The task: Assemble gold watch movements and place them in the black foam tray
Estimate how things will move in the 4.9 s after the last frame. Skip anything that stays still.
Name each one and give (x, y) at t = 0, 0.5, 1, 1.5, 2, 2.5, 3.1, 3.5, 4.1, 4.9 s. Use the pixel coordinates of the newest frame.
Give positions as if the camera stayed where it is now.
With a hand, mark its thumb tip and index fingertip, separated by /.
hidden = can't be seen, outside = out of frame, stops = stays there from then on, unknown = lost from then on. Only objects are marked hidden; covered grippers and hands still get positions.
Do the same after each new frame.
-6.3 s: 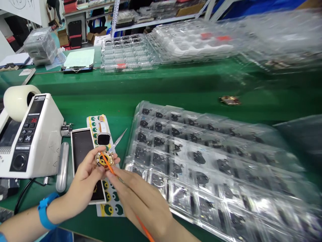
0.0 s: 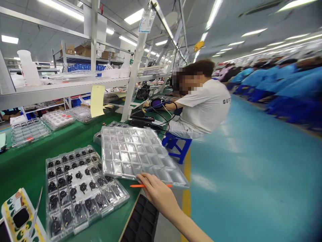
orange plastic pry stick: (150, 186) (143, 169) (98, 188) (68, 233) outside (43, 220) (38, 235) outside outside outside
empty clear plastic tray: (137, 155) (137, 147) (135, 147) (135, 147) (135, 147) hidden hidden hidden hidden hidden
right hand: (146, 181)/(136, 177) (137, 165)/(131, 160) (96, 184)/(92, 185) (65, 227)/(65, 234) outside outside outside outside outside outside

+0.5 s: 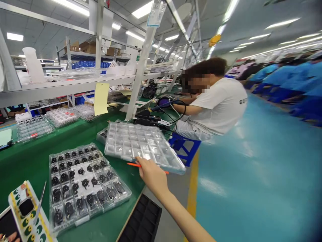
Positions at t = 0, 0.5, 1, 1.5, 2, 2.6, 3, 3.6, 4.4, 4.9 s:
orange plastic pry stick: (146, 168) (100, 184) (70, 224) outside (47, 210) (42, 223) (39, 233) (38, 232) (36, 232) outside
black round watch component: hidden hidden hidden hidden (31, 231) outside outside outside outside hidden
right hand: (141, 164)/(135, 158) (98, 180)/(94, 181) (67, 218)/(67, 225) outside (31, 229)/(32, 239) (30, 236)/outside (32, 237)/outside (33, 235)/outside (29, 239)/(30, 241) outside

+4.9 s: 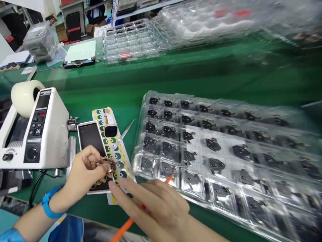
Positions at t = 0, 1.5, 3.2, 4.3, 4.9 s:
orange plastic pry stick: (141, 210) (149, 185) hidden (130, 179) (132, 177)
gold watch case: (106, 165) (104, 169) hidden (108, 195) (107, 195)
left hand: (115, 165)/(101, 164) (114, 167)/(105, 166) (34, 190)/(39, 199) (107, 186)/(106, 204) (94, 183)/(100, 181)
right hand: (121, 183)/(109, 184) (121, 165)/(116, 167) unknown

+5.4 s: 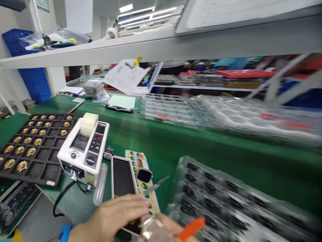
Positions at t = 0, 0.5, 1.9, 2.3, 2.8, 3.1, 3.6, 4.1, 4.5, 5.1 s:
orange plastic pry stick: hidden hidden outside (169, 224) (202, 240) (165, 225) outside outside (183, 227) outside
gold watch case: hidden (42, 154) (146, 186) (144, 188) (150, 193) (148, 192) (146, 197) (146, 200) (150, 204) (141, 187)
left hand: outside/(153, 213) (49, 149)/(53, 148) (144, 188)/(149, 176) (139, 189)/(150, 178) (152, 195)/(153, 182) (149, 194)/(151, 182) (158, 210)/(156, 194) (152, 204)/(153, 198) (148, 212)/(158, 197) (143, 193)/(144, 177)

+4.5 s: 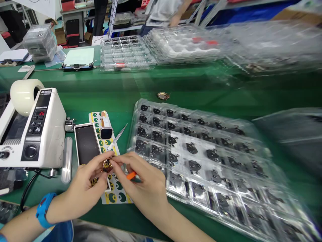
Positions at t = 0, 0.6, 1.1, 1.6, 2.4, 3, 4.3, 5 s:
orange plastic pry stick: (131, 176) (130, 193) (160, 148) (158, 158) (137, 164) (131, 166) (131, 182) (130, 184)
gold watch case: (107, 165) (98, 153) (90, 148) (103, 158) (110, 162) (108, 162) (106, 169) (103, 169)
black round watch component: hidden hidden hidden (133, 149) (110, 162) (108, 162) (105, 165) hidden
left hand: (106, 173)/(113, 154) (99, 159)/(100, 141) (90, 152)/(89, 136) (102, 163)/(106, 146) (109, 170)/(114, 152) (112, 169)/(113, 152) (115, 167)/(109, 158) (112, 171)/(112, 160)
right hand: (116, 160)/(112, 164) (110, 178)/(113, 191) (152, 145)/(143, 148) (139, 150)/(133, 158) (116, 158)/(115, 166) (114, 158)/(112, 164) (112, 163)/(108, 164) (112, 164)/(108, 168)

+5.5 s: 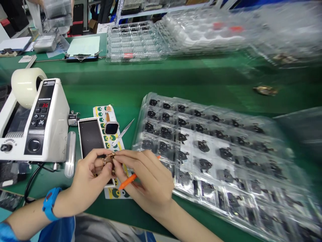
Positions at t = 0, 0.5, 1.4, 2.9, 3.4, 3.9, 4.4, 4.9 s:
orange plastic pry stick: (133, 177) (135, 185) (145, 196) (161, 180) (152, 173) (145, 168) (138, 163) (135, 164)
gold watch case: (107, 164) (106, 164) (105, 172) (118, 172) (117, 172) (117, 173) (116, 173) (114, 172)
left hand: (119, 165)/(114, 156) (117, 165)/(111, 163) (111, 176)/(104, 168) (105, 172)/(122, 163) (16, 173)/(32, 179) (40, 180)/(42, 196) (112, 170)/(102, 183) (108, 168)/(99, 182)
right hand: (118, 160)/(113, 161) (115, 164)/(112, 168) (118, 170)/(114, 176) (119, 168)/(123, 186) unknown

